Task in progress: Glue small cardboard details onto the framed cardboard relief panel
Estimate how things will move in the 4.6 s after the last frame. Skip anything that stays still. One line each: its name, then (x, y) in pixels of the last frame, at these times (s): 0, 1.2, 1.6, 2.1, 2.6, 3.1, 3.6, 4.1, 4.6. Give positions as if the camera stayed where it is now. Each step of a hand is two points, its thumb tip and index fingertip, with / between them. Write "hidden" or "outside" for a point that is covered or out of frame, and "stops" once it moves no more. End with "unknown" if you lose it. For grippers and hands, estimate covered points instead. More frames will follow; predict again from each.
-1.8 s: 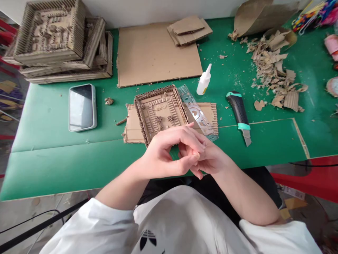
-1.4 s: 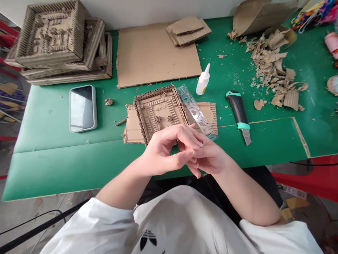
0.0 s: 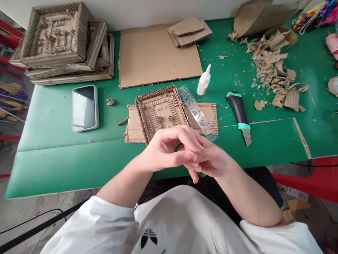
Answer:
left hand: (194, 158)/(194, 156) (90, 103)/(138, 145) (90, 113)/(138, 148) (99, 146)/(143, 166) unknown
right hand: (191, 158)/(189, 153) (191, 136)/(190, 135) (190, 139)/(190, 137) (190, 136)/(191, 136) (190, 135)/(191, 136) (190, 135)/(192, 136) (189, 133)/(192, 136) (190, 132)/(189, 130) (190, 133)/(190, 132)

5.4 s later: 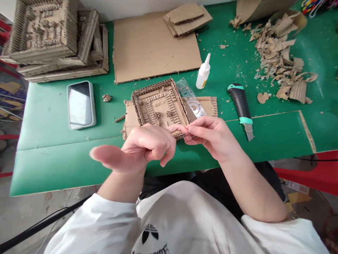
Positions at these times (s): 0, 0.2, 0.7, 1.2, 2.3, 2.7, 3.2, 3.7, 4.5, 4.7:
left hand: (91, 154)/(142, 155) (96, 160)/(144, 158) unknown
right hand: (187, 128)/(189, 129) (186, 128)/(188, 129) (187, 129)/(189, 130) (187, 128)/(189, 130) (188, 124)/(189, 119) (187, 128)/(189, 125) (187, 132)/(190, 132) (190, 129)/(193, 128) stops

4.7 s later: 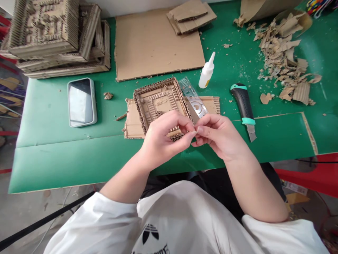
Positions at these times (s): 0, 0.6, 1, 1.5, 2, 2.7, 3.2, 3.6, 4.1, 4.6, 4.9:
left hand: (194, 132)/(191, 134) (190, 125)/(192, 128) (187, 124)/(190, 130) (190, 125)/(192, 128) (188, 124)/(189, 130) (188, 125)/(190, 130) (189, 128)/(190, 134) (191, 130)/(193, 134) (191, 125)/(191, 129) (188, 124)/(188, 130) (188, 125)/(189, 131)
right hand: (195, 128)/(197, 128) (194, 125)/(196, 125) (193, 126)/(196, 127) (193, 125)/(195, 126) (192, 126)/(196, 127) (194, 124)/(197, 127) (196, 122)/(197, 126) (197, 121)/(199, 124) (194, 121)/(196, 124) stops

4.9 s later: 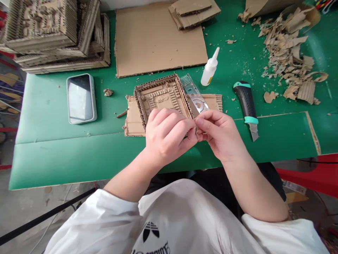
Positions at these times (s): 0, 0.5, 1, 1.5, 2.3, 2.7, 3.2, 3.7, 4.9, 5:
left hand: (190, 123)/(191, 130) (191, 123)/(192, 126) (189, 122)/(191, 127) (189, 124)/(192, 129) (201, 135)/(192, 141) (202, 141)/(193, 148) (202, 142)/(193, 149) (180, 157)/(176, 159) (202, 144)/(203, 138) (204, 146)/(203, 140)
right hand: (195, 119)/(197, 123) (196, 117)/(198, 120) (194, 119)/(197, 121) (194, 119)/(196, 122) (226, 124)/(212, 135) (242, 151)/(228, 150) (252, 164)/(247, 169) (210, 143)/(208, 142) (200, 141)/(203, 139) (202, 144)/(203, 141)

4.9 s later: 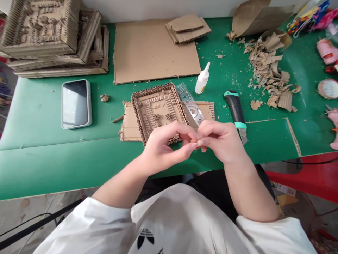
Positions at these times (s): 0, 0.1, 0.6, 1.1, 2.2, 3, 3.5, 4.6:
left hand: (196, 147)/(196, 142) (198, 149)/(196, 143) (201, 152)/(194, 149) (197, 148)/(194, 144) (196, 147)/(194, 142) (193, 139)/(195, 141) (191, 138)/(195, 142) (205, 140)/(204, 130)
right hand: (194, 145)/(196, 142) (195, 147)/(197, 144) (195, 150)/(194, 148) (192, 147)/(194, 145) (193, 145)/(194, 142) (194, 138)/(191, 135) (193, 139)/(190, 135) (223, 128)/(219, 118)

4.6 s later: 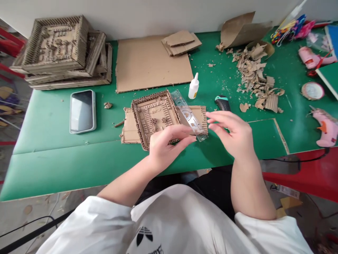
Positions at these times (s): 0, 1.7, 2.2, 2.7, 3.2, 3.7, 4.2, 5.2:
clear plastic stencil ruler: (188, 115) (188, 115) (188, 115) (188, 115) (188, 115) (187, 111) (193, 109) (204, 120)
right hand: (209, 128)/(205, 120) (172, 173)/(167, 179) (180, 182)/(179, 187) (199, 143)/(207, 142) (192, 122)/(192, 108) (199, 133)/(193, 117) (208, 126)/(200, 114) (243, 108)/(241, 110)

